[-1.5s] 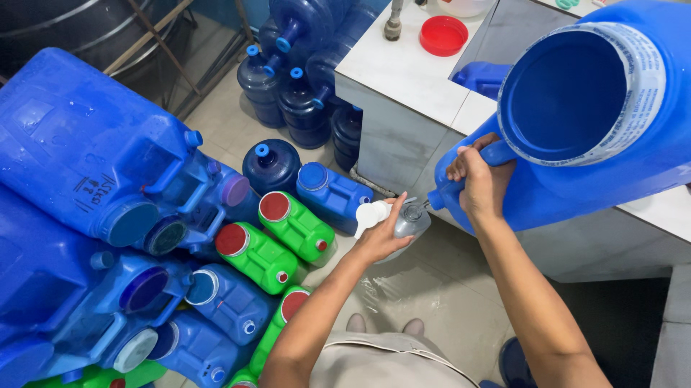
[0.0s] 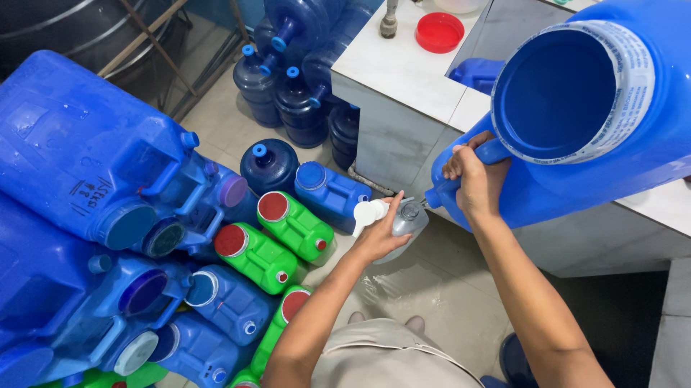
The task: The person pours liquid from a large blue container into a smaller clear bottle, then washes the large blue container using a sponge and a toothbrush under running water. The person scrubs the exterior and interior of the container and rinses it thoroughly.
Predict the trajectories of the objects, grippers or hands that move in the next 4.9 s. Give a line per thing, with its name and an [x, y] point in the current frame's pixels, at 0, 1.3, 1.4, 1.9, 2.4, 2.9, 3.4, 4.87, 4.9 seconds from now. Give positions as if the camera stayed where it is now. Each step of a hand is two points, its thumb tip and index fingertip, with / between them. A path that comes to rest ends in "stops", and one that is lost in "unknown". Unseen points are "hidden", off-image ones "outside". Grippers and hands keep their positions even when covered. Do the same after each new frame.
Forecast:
blue jerrycan with white neck seal: [583, 135] [581, 135] [581, 135] [578, 132] [577, 130] [576, 131] [575, 132] [569, 131] [569, 131]

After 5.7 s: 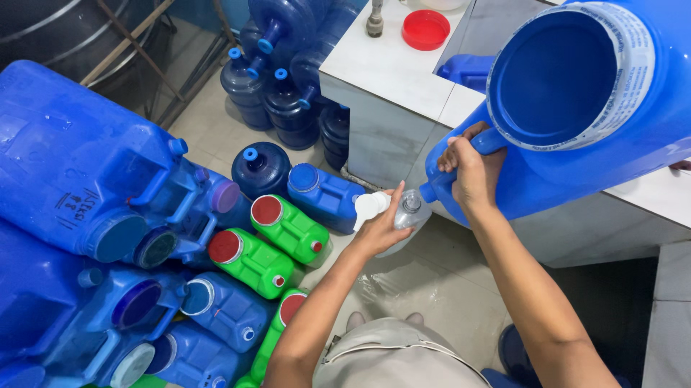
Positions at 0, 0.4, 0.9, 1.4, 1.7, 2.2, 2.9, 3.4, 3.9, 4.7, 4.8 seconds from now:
blue jerrycan with white neck seal: [578, 121] [582, 121] [588, 117] [639, 53] outside outside outside [499, 328] outside outside outside
clear plastic bottle: [408, 218] [411, 216] [413, 213] [424, 189] [439, 147] [425, 29] [435, 24] [510, 114] stops
white pump dispenser: [370, 206] [374, 204] [376, 200] [388, 163] [402, 90] outside outside [453, 83] [471, 200] [492, 335] [494, 340]
left hand: [412, 232]/[401, 181] [415, 229]/[404, 178] [419, 226]/[408, 174] [434, 198]/[426, 138] [460, 137]/[451, 65] [443, 10]/outside outside [464, 84]/[485, 63] [487, 222]/[511, 211] [466, 336]/[476, 333] [469, 342]/[477, 337]
right hand: [451, 139]/[467, 143] [454, 137]/[468, 142] [457, 135]/[471, 141] [495, 85]/[510, 89] outside outside outside [511, 337]/[504, 346] outside outside outside

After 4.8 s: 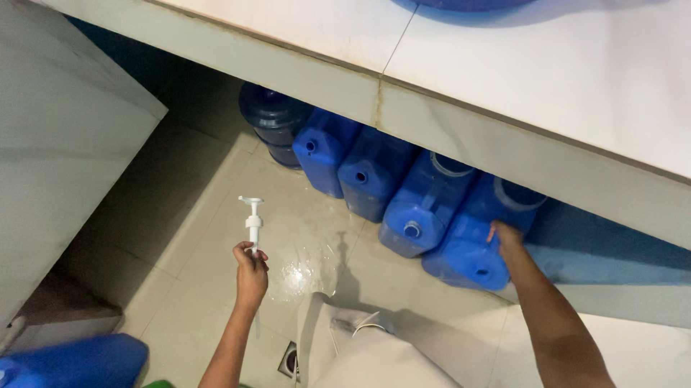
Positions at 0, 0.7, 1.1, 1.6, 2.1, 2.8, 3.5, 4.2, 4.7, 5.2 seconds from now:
blue jerrycan with white neck seal: [484, 237] [422, 286] hidden hidden hidden hidden hidden hidden hidden hidden
white pump dispenser: [254, 224] [224, 216] outside hidden hidden hidden outside outside outside hidden
left hand: [256, 254]/[250, 244] [248, 247]/[250, 234] outside outside outside outside outside outside outside outside
right hand: [487, 212]/[489, 214] [267, 220]/[258, 215] outside unknown

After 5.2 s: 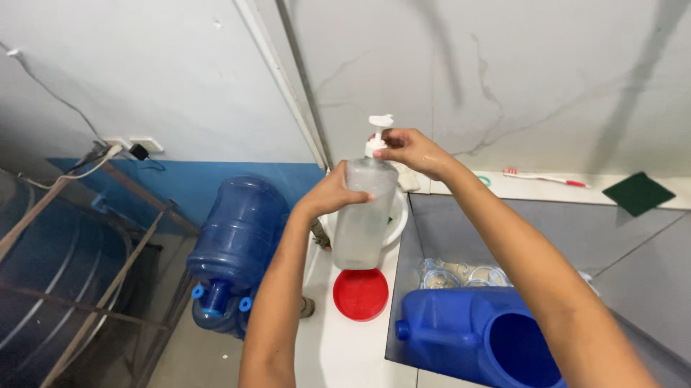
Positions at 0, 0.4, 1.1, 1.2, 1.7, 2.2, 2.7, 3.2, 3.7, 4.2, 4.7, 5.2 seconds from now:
clear plastic bottle: [364, 216] [371, 179] [363, 124] [361, 129] [347, 141] [344, 150] [359, 153] stops
white pump dispenser: [377, 139] [377, 103] [372, 95] [367, 102] [332, 104] [335, 113] [350, 116] stops
white plastic basin: [395, 219] [395, 219] [395, 219] [395, 219] [395, 219] [395, 219] [395, 219] [379, 209] [478, 205] [507, 195] [488, 208] [475, 214]
green and yellow sponge: [358, 207] [358, 207] [358, 207] [358, 207] [358, 207] [358, 207] [358, 207] [358, 207] [476, 210] [497, 195] [475, 209] [468, 214]
orange valve lever: hidden hidden [316, 199] [316, 199] [316, 199] [312, 189] [321, 188] [334, 187] stops
left hand: [372, 199]/[358, 166] [386, 164]/[357, 141] [374, 140]/[353, 109] [371, 145]/[350, 117] [365, 152]/[346, 146] [348, 190]/[341, 195] [338, 188]/[333, 187] [401, 237]/[403, 235] [472, 248]/[477, 246] [486, 229]/[487, 230] [468, 250]/[475, 247] [457, 258]/[465, 254]
right hand: [375, 152]/[372, 141] [378, 112]/[380, 103] [376, 114]/[374, 98] [370, 120]/[374, 111] [336, 125]/[344, 114] [345, 129]/[359, 121] [481, 180]/[481, 186] [499, 179]/[497, 184] [490, 171]/[488, 178] [495, 168]/[493, 173] [494, 183]/[495, 189] [495, 172]/[491, 181]

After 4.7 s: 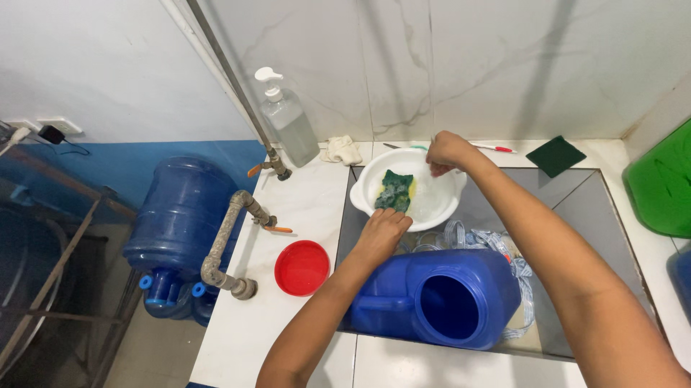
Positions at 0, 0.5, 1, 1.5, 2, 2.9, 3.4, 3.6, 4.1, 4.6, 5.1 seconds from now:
white plastic basin: [408, 190] [398, 197] [390, 194] [392, 181] [411, 182] [405, 188] [383, 197] [387, 194] [409, 189] [420, 189] [407, 192]
green and yellow sponge: [396, 192] [392, 197] [383, 192] [386, 177] [403, 179] [399, 184] [378, 187] [383, 185] [419, 178] [415, 182] [399, 185]
left hand: [398, 231]/[405, 228] [388, 239]/[395, 235] [385, 235]/[390, 232] [387, 222]/[394, 218] [405, 221]/[414, 216] [395, 229]/[401, 226] [378, 237]/[384, 234] [381, 236]/[388, 232] [416, 173]/[418, 169] [401, 156]/[391, 150] [378, 210]/[382, 205]
right hand: [428, 159]/[429, 164] [430, 147]/[426, 156] [421, 156]/[421, 162] [425, 149]/[420, 159] [428, 160]/[424, 167] [419, 172]/[420, 173] [422, 154]/[426, 162] [427, 189]/[432, 187] [436, 209]/[432, 196] [447, 207]/[442, 199] [445, 194]/[444, 194]

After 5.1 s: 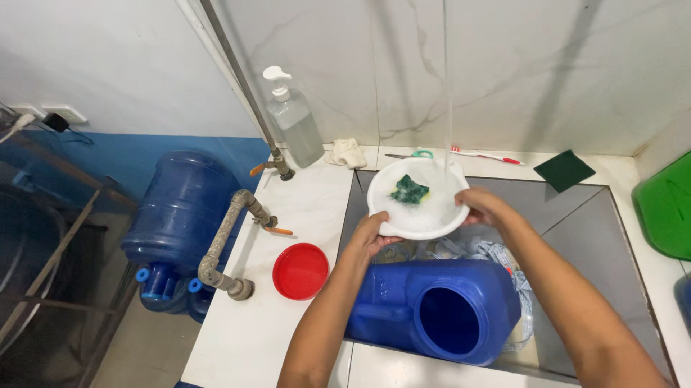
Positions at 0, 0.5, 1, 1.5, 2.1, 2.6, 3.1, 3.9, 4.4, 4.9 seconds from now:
white plastic basin: [418, 198] [399, 199] [335, 193] [321, 178] stops
green and yellow sponge: [410, 191] [394, 185] [333, 179] [330, 165] [375, 169] [462, 244] [502, 185] [411, 264] [468, 277] [468, 293]
open blue jerrycan: [434, 307] [434, 307] [434, 307] [434, 307] [434, 307] [464, 284] [473, 270] [441, 268] [413, 276] [417, 284]
orange valve lever: [258, 169] [258, 169] [258, 169] [258, 169] [256, 183] [272, 174] stops
left hand: [388, 216]/[392, 210] [375, 218]/[376, 210] [315, 209]/[317, 202] [302, 189]/[295, 180] [309, 176]/[288, 162] [443, 289]/[438, 272] [462, 261]/[447, 248] [404, 239]/[390, 243] [358, 252]/[350, 264] [361, 254]/[353, 267]
right hand: [457, 202]/[455, 202] [442, 157]/[437, 159] [430, 185]/[428, 190] [344, 167]/[353, 172] [378, 176]/[380, 167] [459, 266]/[459, 244] [489, 190]/[506, 187] [414, 286]/[409, 267] [462, 279]/[461, 261] [460, 301]/[455, 282]

